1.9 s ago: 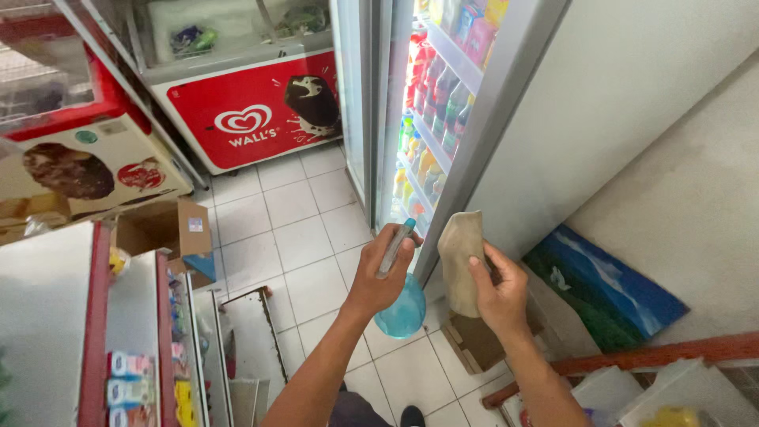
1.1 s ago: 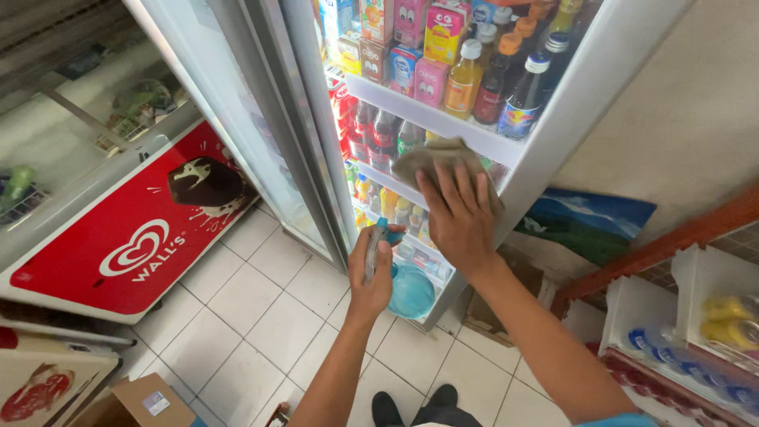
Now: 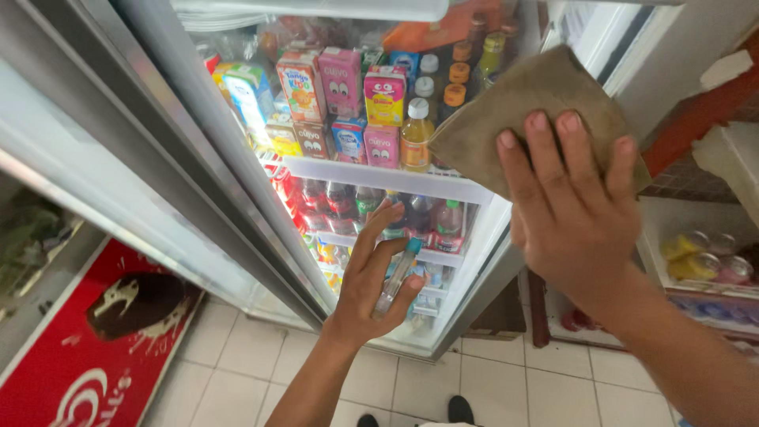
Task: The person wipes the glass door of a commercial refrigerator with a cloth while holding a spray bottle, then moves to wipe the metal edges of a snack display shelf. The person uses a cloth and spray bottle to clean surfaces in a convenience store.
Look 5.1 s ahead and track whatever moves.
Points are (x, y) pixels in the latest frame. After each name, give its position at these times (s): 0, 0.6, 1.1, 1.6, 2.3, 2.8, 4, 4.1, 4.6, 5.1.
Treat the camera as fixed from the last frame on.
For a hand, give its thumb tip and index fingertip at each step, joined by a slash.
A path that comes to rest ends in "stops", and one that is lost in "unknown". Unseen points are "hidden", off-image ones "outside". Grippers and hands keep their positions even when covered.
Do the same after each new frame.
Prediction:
blue spray bottle: (401, 282) (448, 311) (429, 311) (438, 319) (273, 290) (260, 301) (291, 297) (315, 291) (314, 307) (430, 316)
olive-brown cleaning cloth: (540, 128) (600, 177) (651, 124) (661, 193) (299, 153) (292, 83) (352, 152) (457, 159) (353, 156) (661, 273)
left hand: (419, 277)/(408, 251) (480, 301)/(465, 270) (451, 288)/(437, 259) (458, 296)/(462, 256) (279, 260)/(281, 236) (265, 273)/(262, 246) (314, 277)/(314, 255) (334, 275)/(335, 253) (321, 278)/(320, 253) (481, 280)/(471, 265)
right hand: (523, 203)/(513, 163) (535, 223)/(573, 183) (532, 182)/(591, 135) (554, 211)/(634, 187) (316, 204)/(283, 162) (281, 147)/(238, 87) (348, 197)/(330, 152) (417, 199)/(421, 146) (367, 206)/(336, 165) (616, 299)/(672, 261)

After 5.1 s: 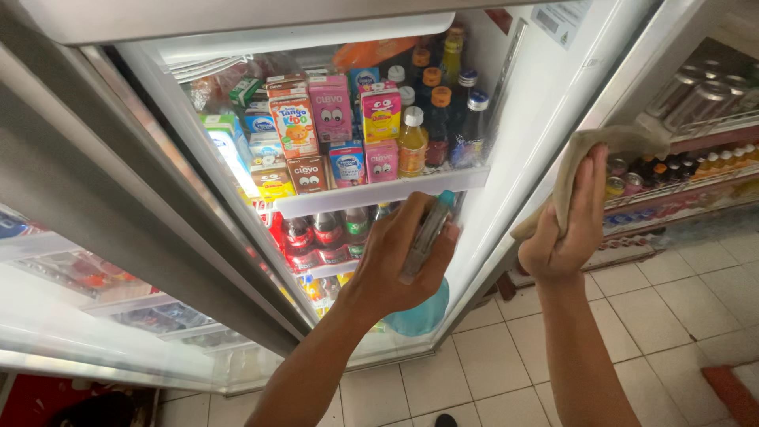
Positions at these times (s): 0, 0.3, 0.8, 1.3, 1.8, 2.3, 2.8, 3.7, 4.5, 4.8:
blue spray bottle: (421, 279) (359, 274) (234, 289) (258, 304) (264, 303) (293, 295) (359, 271) (375, 272) (186, 282) (178, 294)
olive-brown cleaning cloth: (584, 168) (500, 104) (326, 153) (301, 230) (312, 227) (292, 208) (528, 176) (473, 227) (240, 234) (200, 191)
left hand: (453, 229)/(439, 219) (373, 233)/(358, 227) (223, 267)/(217, 248) (253, 281)/(244, 262) (262, 283)/(257, 266) (291, 284)/(287, 269) (365, 258)/(360, 244) (389, 251)/(388, 240) (177, 271)/(169, 262) (170, 277)/(166, 267)
right hand: (557, 202)/(588, 156) (445, 151)/(485, 97) (304, 193)/(293, 146) (310, 238)/(271, 230) (315, 242)/(285, 230) (294, 232)/(266, 213) (484, 188)/(526, 166) (456, 250)/(462, 219) (243, 250)/(210, 241) (205, 220)/(183, 202)

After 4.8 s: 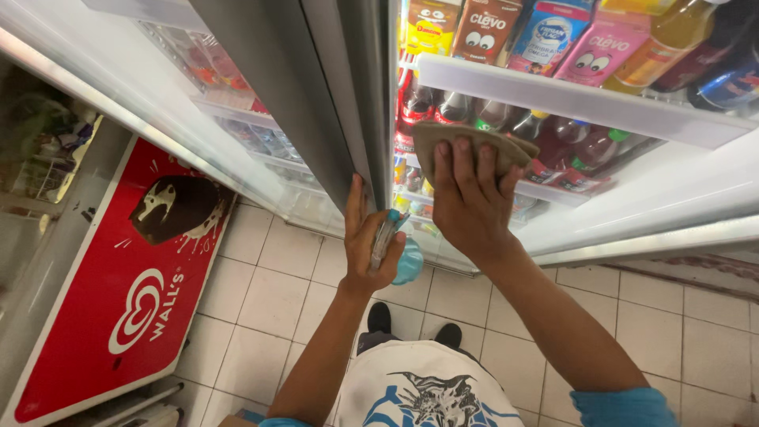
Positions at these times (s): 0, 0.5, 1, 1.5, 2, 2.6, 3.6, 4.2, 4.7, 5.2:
blue spray bottle: (397, 251) (391, 248) (439, 271) (491, 261) (525, 284) (502, 285) (464, 290) (520, 338) (474, 331) (459, 317)
olive-brown cleaning cloth: (471, 148) (477, 190) (562, 260) (550, 230) (607, 232) (747, 230) (497, 243) (654, 332) (577, 316) (546, 305)
left hand: (399, 230)/(395, 213) (402, 234)/(400, 220) (448, 257)/(448, 243) (502, 257)/(498, 243) (538, 277)/(534, 262) (514, 284)/(511, 268) (471, 281)/(465, 269) (549, 323)/(546, 316) (486, 316)/(486, 303) (468, 305)/(466, 293)
right hand: (452, 181)/(449, 153) (467, 208)/(459, 185) (534, 271)/(540, 243) (521, 235)/(529, 218) (559, 244)/(595, 218) (651, 244)/(722, 246) (468, 259)/(474, 240) (620, 340)/(649, 321) (547, 306)/(584, 315) (516, 303)/(534, 288)

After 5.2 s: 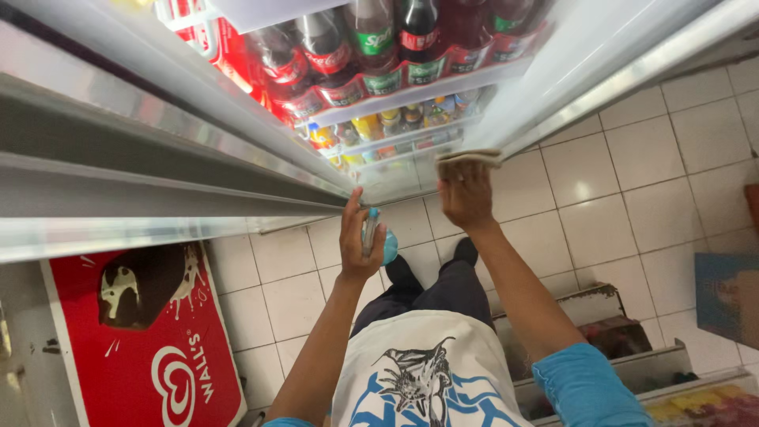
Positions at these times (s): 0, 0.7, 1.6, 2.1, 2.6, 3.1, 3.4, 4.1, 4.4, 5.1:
blue spray bottle: (378, 238) (357, 237) (352, 237) (352, 245) (401, 226) (356, 303) (325, 319) (342, 340) (381, 359) (364, 353)
olive-brown cleaning cloth: (467, 163) (399, 155) (388, 180) (363, 185) (501, 155) (375, 234) (373, 247) (379, 279) (441, 318) (420, 265)
left hand: (381, 222)/(374, 211) (355, 222)/(332, 197) (355, 224)/(330, 198) (352, 231)/(325, 209) (409, 216)/(396, 184) (353, 284)/(346, 265) (333, 294)/(330, 280) (361, 325)/(352, 307) (406, 334)/(403, 322) (377, 335)/(370, 315)
right hand: (439, 177)/(449, 153) (364, 196)/(372, 164) (388, 201)/(360, 191) (382, 193)/(363, 185) (465, 170)/(500, 148) (395, 256)/(376, 236) (389, 241)/(377, 228) (399, 293)/(387, 265) (455, 321)/(457, 310) (397, 276)/(411, 258)

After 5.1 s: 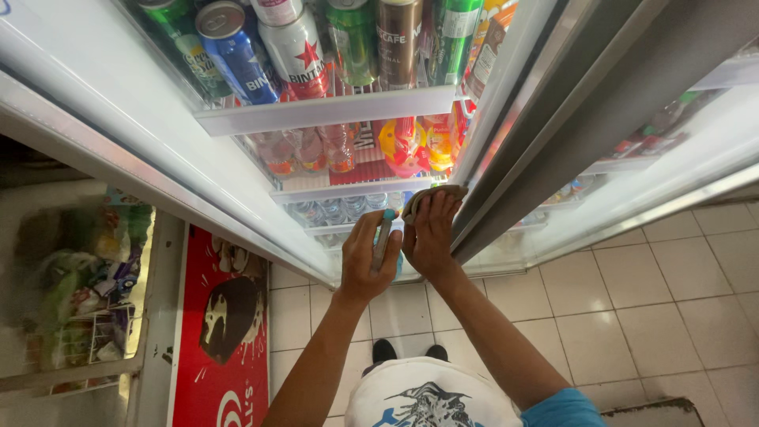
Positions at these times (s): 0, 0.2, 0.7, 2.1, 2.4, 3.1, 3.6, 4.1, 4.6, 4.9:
blue spray bottle: (384, 247) (402, 252) (444, 308) (336, 423) (279, 386) (275, 293) (271, 264) (282, 261) (352, 244) (372, 224)
olive-brown cleaning cloth: (432, 202) (485, 159) (527, 154) (444, 155) (299, 120) (336, 107) (278, 46) (236, 28) outside (662, 34)
left hand: (398, 229)/(393, 211) (419, 241)/(414, 219) (465, 292)/(454, 258) (359, 392)/(346, 345) (280, 369)/(282, 313) (272, 260)/(270, 222) (272, 233)/(273, 199) (290, 223)/(284, 196) (392, 180)/(383, 147) (435, 158)/(417, 127)
right hand: (409, 217)/(425, 191) (452, 187)/(480, 163) (474, 204)/(499, 167) (420, 213)/(413, 175) (312, 195)/(251, 132) (321, 161)/(228, 116) (282, 122)/(183, 67) (235, 105)/(127, 33) (572, 51)/outside (602, 80)/outside

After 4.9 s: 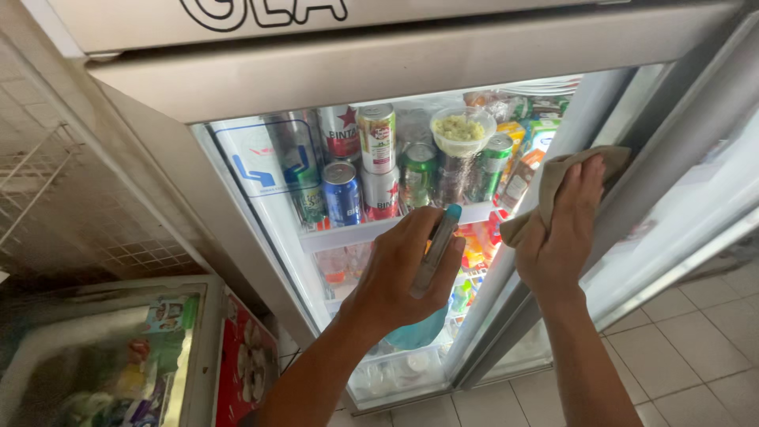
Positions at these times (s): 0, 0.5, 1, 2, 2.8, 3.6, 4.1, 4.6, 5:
blue spray bottle: (423, 287) (356, 321) (333, 326) (338, 328) (388, 342) (420, 340) (429, 332) (413, 321) (445, 357)
olive-brown cleaning cloth: (567, 187) (391, 173) (365, 181) (368, 252) (411, 252) (472, 239) (473, 250) (412, 233) (430, 283)
left hand: (458, 243)/(446, 228) (371, 300)/(366, 273) (347, 301)/(336, 284) (353, 314)/(344, 298) (411, 319)/(404, 295) (459, 311)/(452, 282) (448, 315)/(443, 288) (426, 311)/(417, 283) (454, 352)/(444, 329)
right hand: (547, 212)/(575, 166) (370, 219)/(368, 171) (361, 213)/(335, 187) (374, 277)/(348, 263) (437, 272)/(405, 257) (471, 286)/(491, 242) (444, 289)/(453, 247) (393, 274)/(376, 235) (431, 307)/(401, 285)

